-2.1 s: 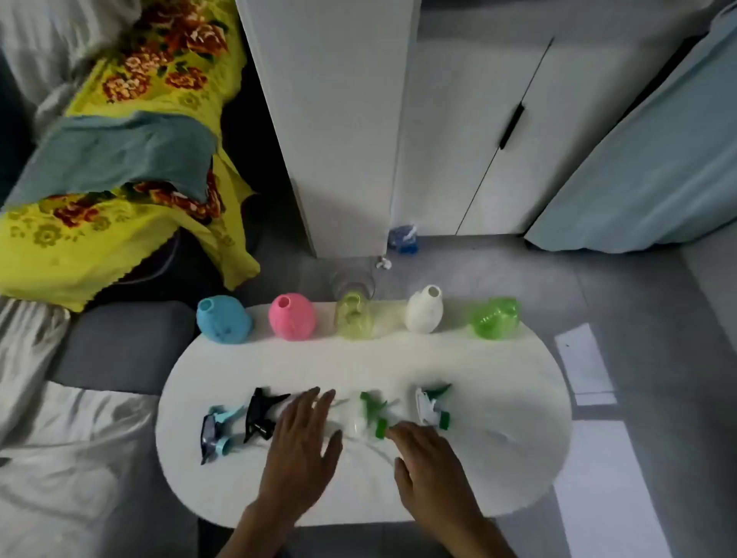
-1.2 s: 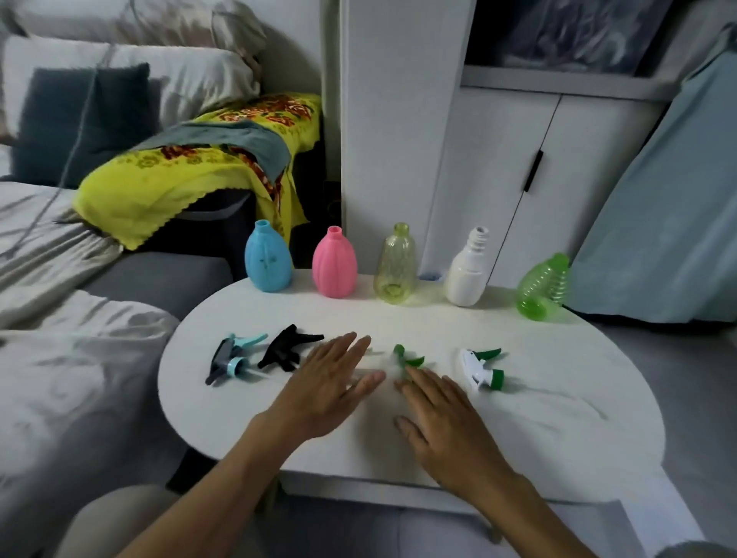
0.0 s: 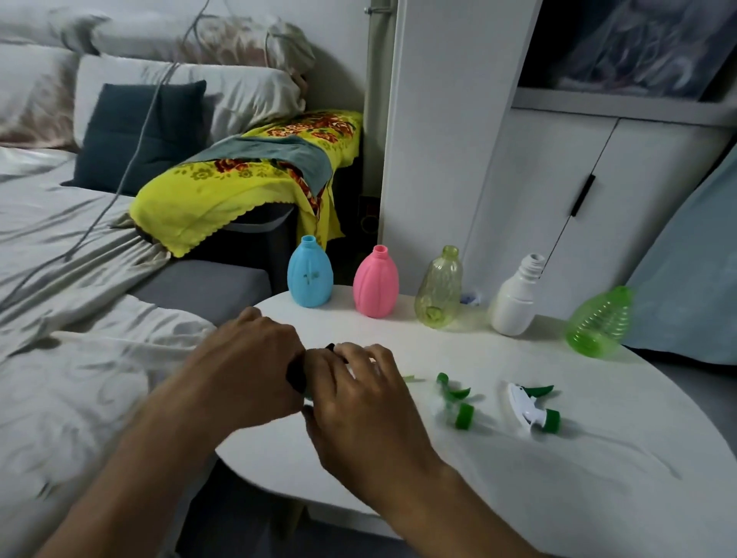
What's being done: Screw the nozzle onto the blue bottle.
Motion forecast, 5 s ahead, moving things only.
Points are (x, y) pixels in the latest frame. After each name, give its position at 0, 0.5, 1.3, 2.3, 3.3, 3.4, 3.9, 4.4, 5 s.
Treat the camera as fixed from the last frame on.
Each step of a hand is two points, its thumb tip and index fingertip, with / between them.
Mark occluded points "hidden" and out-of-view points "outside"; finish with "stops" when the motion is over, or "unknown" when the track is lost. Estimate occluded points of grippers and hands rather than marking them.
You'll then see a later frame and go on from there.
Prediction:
blue bottle: (310, 274) (310, 274) (327, 249) (448, 346) (431, 352) (437, 356) (442, 379) stops
grey and blue spray nozzle: (299, 375) (457, 304) (540, 289) (587, 291) (519, 345) (530, 349) (525, 347) (524, 380) (530, 371)
left hand: (304, 377)/(288, 371) (319, 264)/(318, 255) (353, 276)/(314, 235) (458, 392)/(443, 310) (419, 403)/(432, 318) (422, 405)/(438, 321) (447, 432)/(452, 342) (428, 411)/(447, 328) (442, 425)/(449, 332)
right hand: (323, 401)/(318, 370) (450, 338)/(449, 321) (530, 331)/(513, 308) (565, 320)/(546, 298) (482, 363)/(483, 340) (505, 339)/(503, 324) (489, 390)/(500, 310) (496, 394)/(502, 371) (507, 388)/(513, 354)

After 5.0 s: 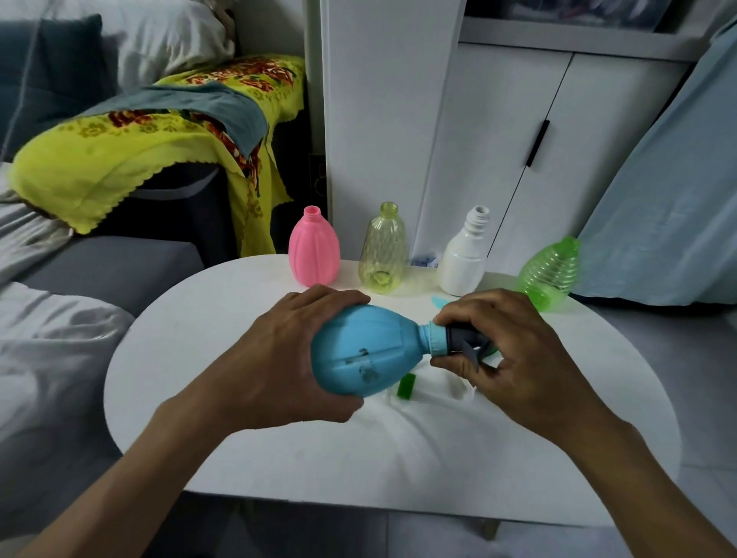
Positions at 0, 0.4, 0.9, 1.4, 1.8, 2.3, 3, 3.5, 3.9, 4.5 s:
blue bottle: (363, 350) (366, 352) (369, 352) (372, 349) (374, 356) (423, 432) (414, 440) (432, 404) (438, 393) (382, 355)
grey and blue spray nozzle: (461, 338) (462, 346) (466, 344) (482, 390) (470, 312) (458, 281) (495, 299) (517, 289) (524, 283) (425, 283)
left hand: (361, 408)/(371, 301) (362, 405)/(372, 303) (367, 410)/(377, 304) (356, 395)/(373, 305) (390, 416)/(387, 314) (428, 439)/(443, 395) (429, 453)/(449, 396) (449, 445)/(446, 370) (463, 440)/(444, 346) (426, 407)/(378, 308)
right hand: (436, 359)/(443, 320) (427, 374)/(433, 334) (434, 367)/(441, 328) (433, 341)/(427, 363) (474, 317)/(451, 276) (467, 309)/(427, 286) (460, 312)/(463, 346) (452, 293)/(480, 333) (457, 289)/(486, 325) (363, 283)/(377, 308)

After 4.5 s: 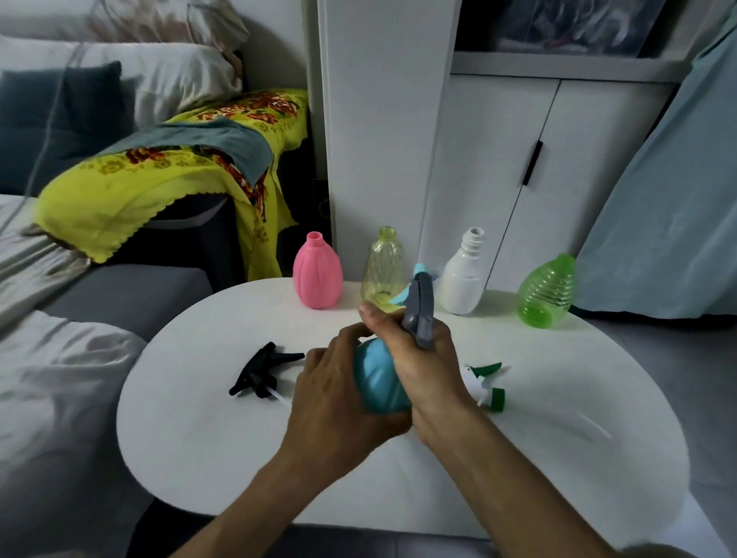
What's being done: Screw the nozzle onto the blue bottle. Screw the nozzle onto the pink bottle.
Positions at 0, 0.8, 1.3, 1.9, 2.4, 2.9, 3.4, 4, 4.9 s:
blue bottle: (381, 375) (232, 275) stops
pink bottle: (317, 273) (317, 273) (317, 273) (317, 273) (317, 273) (317, 273) (315, 270) (315, 267) (337, 329)
grey and blue spray nozzle: (418, 305) (219, 218) stops
black spray nozzle: (261, 372) (261, 372) (261, 372) (268, 382) (321, 340) (364, 354) (457, 286) (485, 286) (523, 273)
left hand: (424, 425)/(377, 330) (248, 280)/(214, 250) (220, 277)/(197, 263) (279, 379)/(276, 351) (322, 347)/(342, 314) (356, 344)/(384, 314) (339, 289)/(279, 250) (333, 306)/(304, 245) (348, 376)/(329, 297)
right hand: (361, 306)/(375, 330) (332, 388)/(336, 363) (317, 384)/(316, 365) (359, 392)/(350, 389) (371, 368)/(358, 360) (361, 370)/(346, 358) (457, 313)/(457, 291) (482, 294)/(477, 294) (506, 288)/(511, 286)

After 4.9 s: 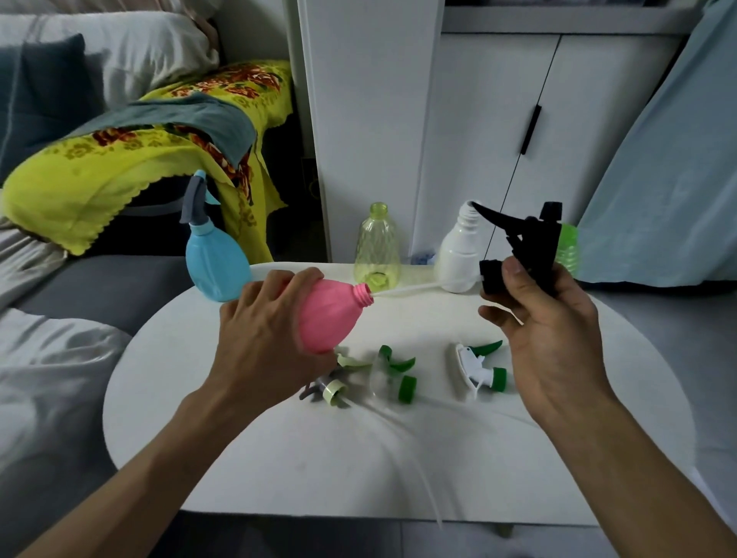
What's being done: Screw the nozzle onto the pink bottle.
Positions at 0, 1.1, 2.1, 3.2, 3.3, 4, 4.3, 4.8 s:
pink bottle: (327, 315) (349, 361) (349, 365) (360, 338) (363, 340) (388, 328) (399, 327) (401, 361)
black spray nozzle: (527, 246) (423, 329) (422, 356) (432, 306) (434, 295) (469, 296) (487, 302) (458, 281)
left hand: (342, 364)/(318, 281) (359, 416)/(372, 320) (348, 418)/(368, 322) (373, 395)/(369, 294) (377, 395)/(371, 293) (403, 371)/(370, 282) (422, 376)/(409, 288) (433, 430)/(407, 299)
right hand: (508, 264)/(514, 260) (415, 370)/(392, 313) (408, 378)/(404, 347) (463, 316)/(420, 323) (455, 311)/(424, 333) (429, 312)/(422, 302) (443, 300)/(431, 292) (436, 301)/(414, 289)

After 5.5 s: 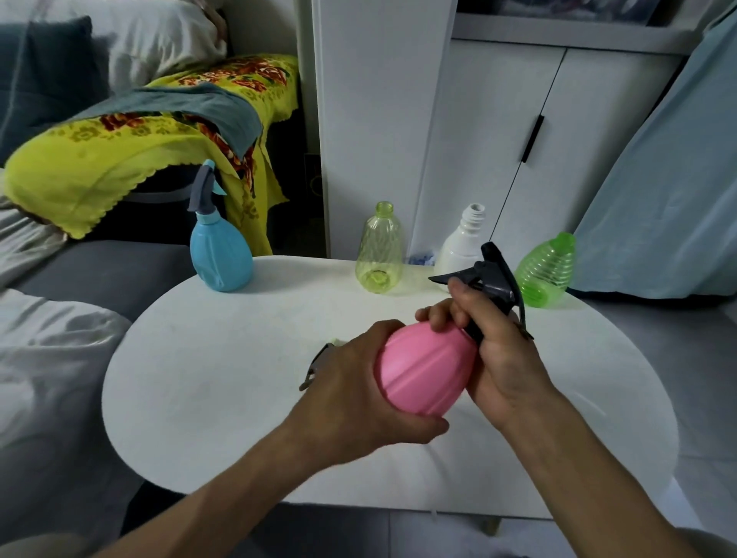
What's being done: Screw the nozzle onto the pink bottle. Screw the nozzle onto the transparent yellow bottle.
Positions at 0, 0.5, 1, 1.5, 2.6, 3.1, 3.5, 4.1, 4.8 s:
pink bottle: (424, 368) (435, 394) (453, 351) (443, 368) (308, 256) stops
transparent yellow bottle: (380, 250) (380, 250) (380, 250) (380, 250) (380, 250) (380, 250) (380, 250) (390, 243) (337, 301)
black spray nozzle: (491, 285) (503, 285) (545, 277) (515, 271) (304, 207) (307, 202) stops
grey and yellow spray nozzle: (319, 364) (319, 364) (319, 364) (319, 364) (319, 364) (319, 364) (333, 356) (626, 217) (601, 216)
left hand: (453, 441)/(417, 331) (453, 451)/(445, 343) (464, 427)/(436, 304) (474, 440)/(437, 318) (331, 266)/(294, 226) (332, 280)/(279, 239) (311, 256)/(294, 221) (420, 254)/(386, 233) (348, 335)/(326, 270)
right hand: (450, 286)/(463, 327) (453, 298)/(486, 337) (495, 268)/(513, 305) (461, 273)/(483, 312) (395, 319)/(394, 305) (335, 368)/(338, 349) (346, 359)/(353, 339) (581, 239)/(587, 222) (554, 237)/(564, 210)

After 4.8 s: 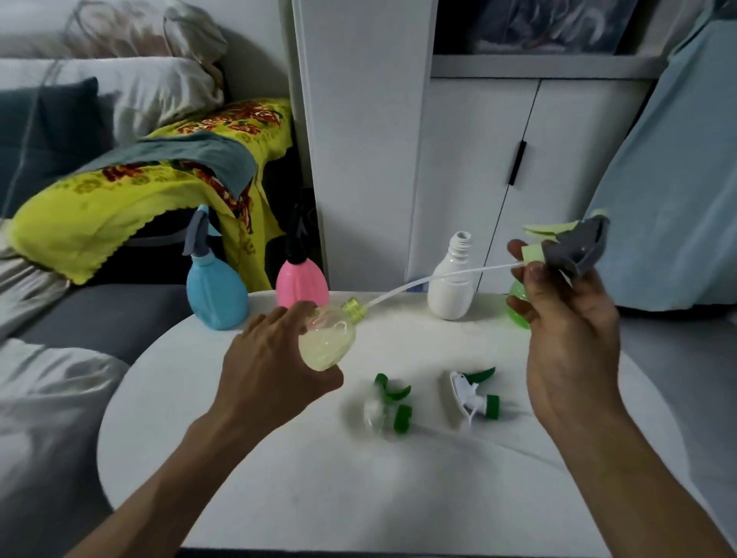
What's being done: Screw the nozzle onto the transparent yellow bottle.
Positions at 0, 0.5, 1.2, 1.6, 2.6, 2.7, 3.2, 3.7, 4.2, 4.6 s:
transparent yellow bottle: (327, 337) (332, 338) (346, 353) (343, 362) (345, 368) (346, 368) (351, 363) (355, 365) (358, 366) (351, 374)
grey and yellow spray nozzle: (570, 246) (502, 271) (420, 338) (422, 327) (419, 362) (420, 362) (423, 361) (431, 363) (431, 364) (424, 368)
left hand: (339, 370)/(315, 307) (344, 370)/(322, 307) (341, 395)/(337, 323) (351, 405)/(344, 328) (335, 404)/(342, 333) (333, 402)/(341, 332) (336, 395)/(341, 326) (339, 396)/(346, 327) (350, 405)/(354, 333) (347, 414)/(351, 341)
right hand: (530, 267)/(537, 240) (457, 295)/(471, 269) (409, 340)/(428, 313) (422, 343)/(424, 301) (387, 376)/(393, 339) (389, 370)/(396, 337) (390, 371)/(398, 324) (395, 364)/(399, 328) (393, 384)/(406, 350) (384, 370)/(398, 335)

